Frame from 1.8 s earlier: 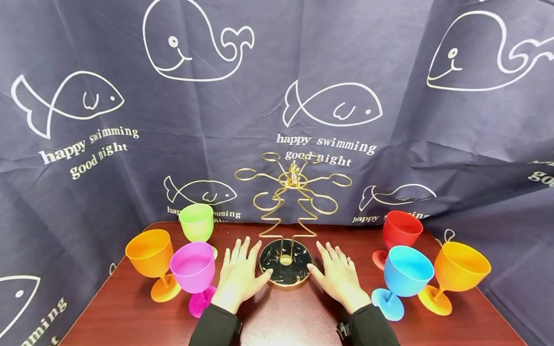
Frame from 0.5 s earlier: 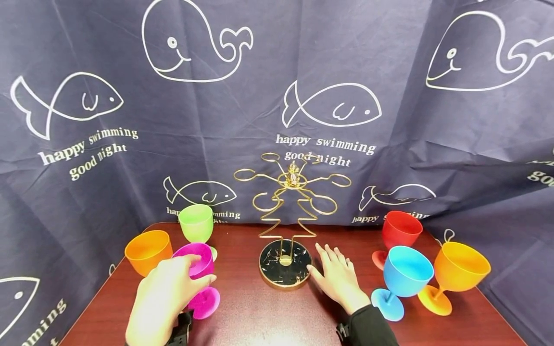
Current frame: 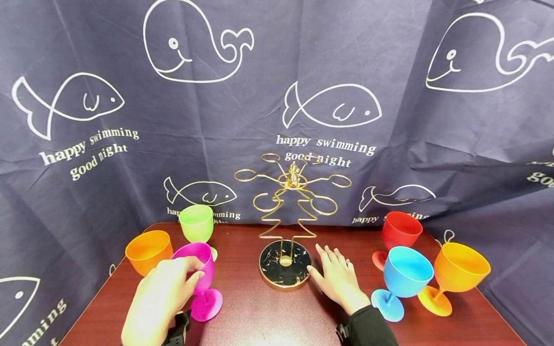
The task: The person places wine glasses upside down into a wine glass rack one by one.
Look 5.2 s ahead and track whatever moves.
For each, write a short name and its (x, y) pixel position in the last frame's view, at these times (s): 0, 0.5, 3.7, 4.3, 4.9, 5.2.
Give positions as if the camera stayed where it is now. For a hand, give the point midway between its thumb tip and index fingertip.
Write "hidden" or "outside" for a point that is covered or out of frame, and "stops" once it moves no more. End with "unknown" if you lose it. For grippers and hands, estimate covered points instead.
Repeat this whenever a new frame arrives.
magenta plastic wine glass: (201, 279) (208, 275) (285, 263) (289, 266) (294, 271) (302, 273)
right hand: (310, 259) (310, 260) (298, 254) (302, 253) (308, 252) (312, 252)

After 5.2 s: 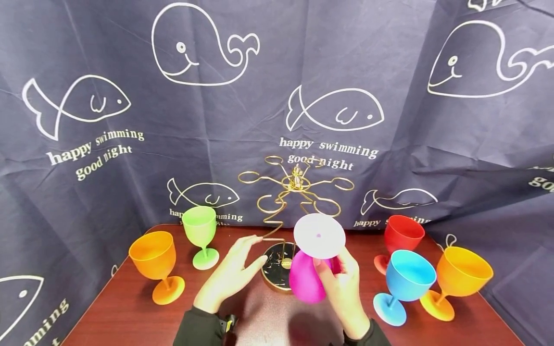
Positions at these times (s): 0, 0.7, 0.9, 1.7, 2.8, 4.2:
magenta plastic wine glass: (310, 270) (324, 263) (335, 258) (355, 216) (315, 196) (314, 196)
left hand: (262, 253) (249, 253) (248, 254) (251, 258) stops
right hand: (315, 254) (336, 245) (347, 240) (364, 197) (315, 181) (315, 204)

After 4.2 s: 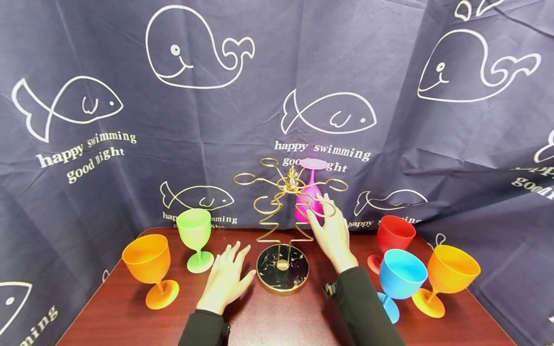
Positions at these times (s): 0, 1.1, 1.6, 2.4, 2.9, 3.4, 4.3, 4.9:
left hand: (248, 262) (245, 260) (244, 260) (244, 256) (241, 244) (194, 234) (162, 247) (162, 258)
right hand: (310, 205) (314, 248) (312, 255) (312, 256) (312, 257) (310, 257) stops

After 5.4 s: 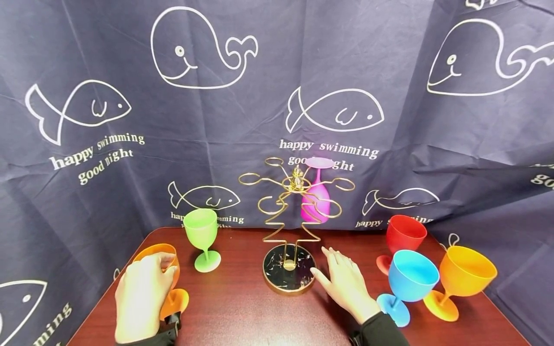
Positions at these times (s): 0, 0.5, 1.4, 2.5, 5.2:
orange plastic wine glass: (164, 273) (171, 273) (214, 271) (252, 258) (289, 253)
left hand: (169, 265) (163, 266) (183, 276) (212, 266) unknown
right hand: (315, 261) (316, 261) (316, 262) (316, 262) (303, 247)

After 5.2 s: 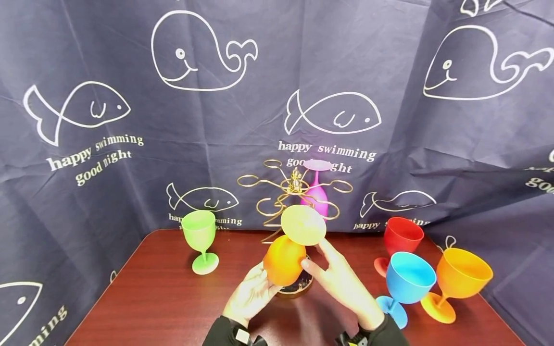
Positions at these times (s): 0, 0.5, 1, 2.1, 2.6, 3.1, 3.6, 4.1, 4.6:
orange plastic wine glass: (288, 254) (287, 253) (289, 255) (292, 256) (294, 257) (296, 260) (305, 260) (330, 257) (336, 240)
right hand: (301, 248) (291, 236) (292, 240) (294, 239) (297, 237) (296, 241) (306, 241) (335, 237) (341, 219)

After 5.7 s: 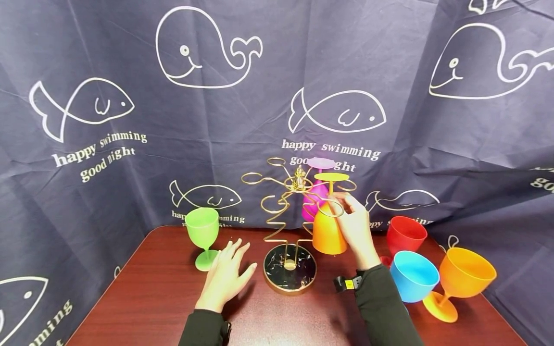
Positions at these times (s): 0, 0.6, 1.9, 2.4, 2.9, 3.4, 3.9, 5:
right hand: (328, 199) (337, 200) (341, 212) (340, 227) (333, 249) (331, 258) stops

